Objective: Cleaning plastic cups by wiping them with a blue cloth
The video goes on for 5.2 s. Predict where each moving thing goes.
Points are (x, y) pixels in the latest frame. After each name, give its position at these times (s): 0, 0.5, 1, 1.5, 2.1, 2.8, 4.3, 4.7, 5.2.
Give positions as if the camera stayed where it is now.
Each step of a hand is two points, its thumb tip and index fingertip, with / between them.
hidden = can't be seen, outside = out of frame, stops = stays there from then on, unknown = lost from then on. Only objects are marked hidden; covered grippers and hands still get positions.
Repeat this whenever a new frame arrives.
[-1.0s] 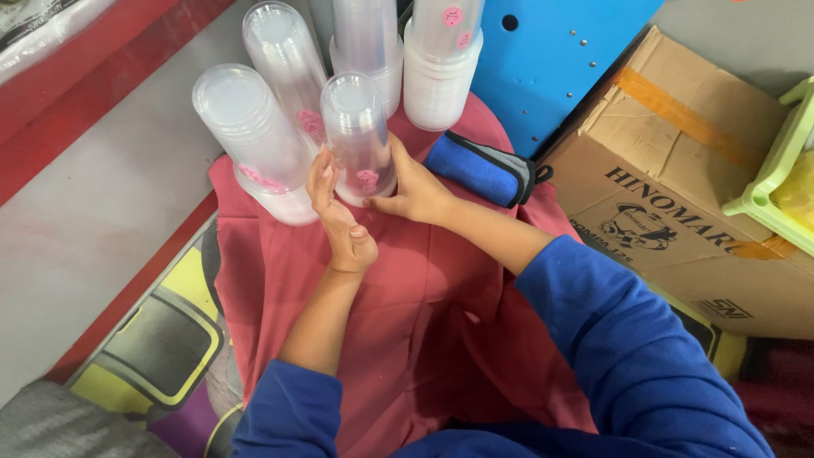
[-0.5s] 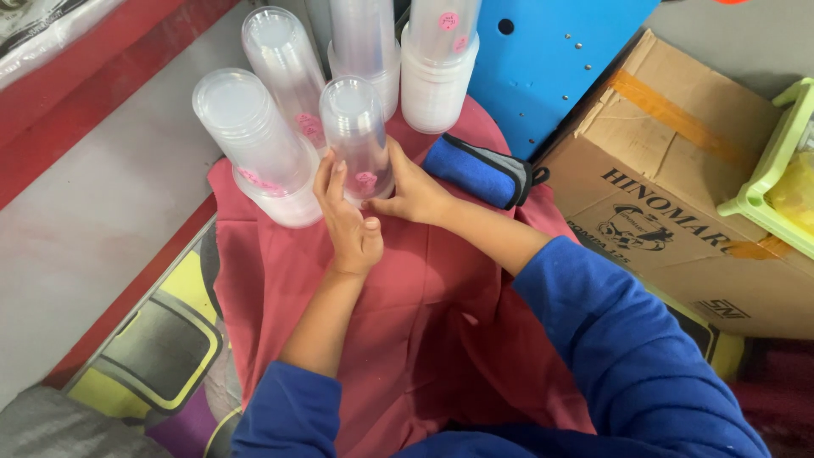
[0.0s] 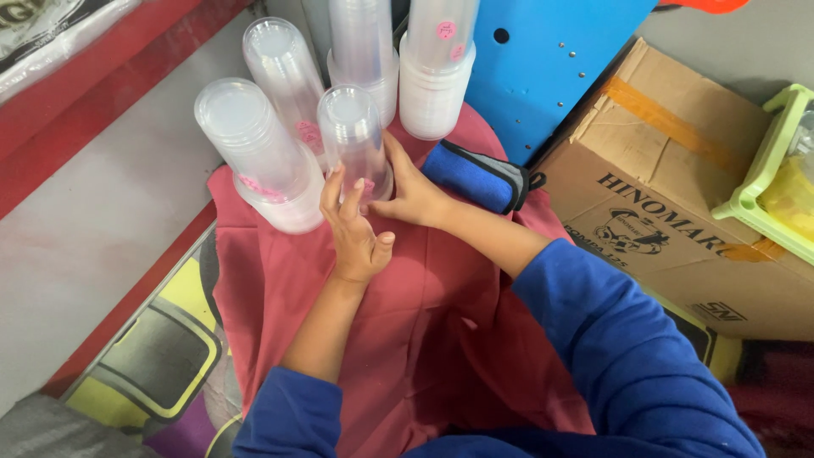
left hand: (393, 239)/(362, 180) (403, 226)/(371, 182) (366, 195)/(362, 170) (403, 202)/(397, 187) outside outside outside outside outside
right hand: (361, 205)/(372, 125) (446, 80)/(505, 30) (438, 84)/(488, 27) (428, 84)/(474, 27) (426, 82)/(472, 25) (425, 81)/(471, 28) (431, 78)/(471, 26) (429, 78)/(499, 4) (428, 77)/(495, 8)

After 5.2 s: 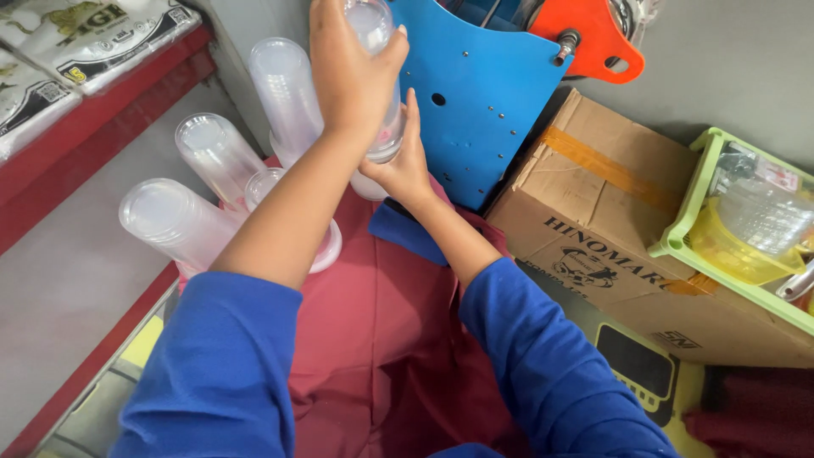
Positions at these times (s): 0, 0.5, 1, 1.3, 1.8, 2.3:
clear plastic cup with pink sticker: (374, 57) (366, 54) (332, 94) (304, 222) (354, 216) (362, 254)
left hand: (396, 29)/(364, 3) (382, 23)/outside (305, 103)/outside (256, 196)/(154, 54) (379, 272)/(317, 200) (380, 287)/(340, 234)
right hand: (354, 155)/(413, 91) (346, 156)/(409, 85) (364, 154)/(423, 90) (425, 204)/(408, 123) (386, 259)/(392, 201) (402, 245)/(398, 213)

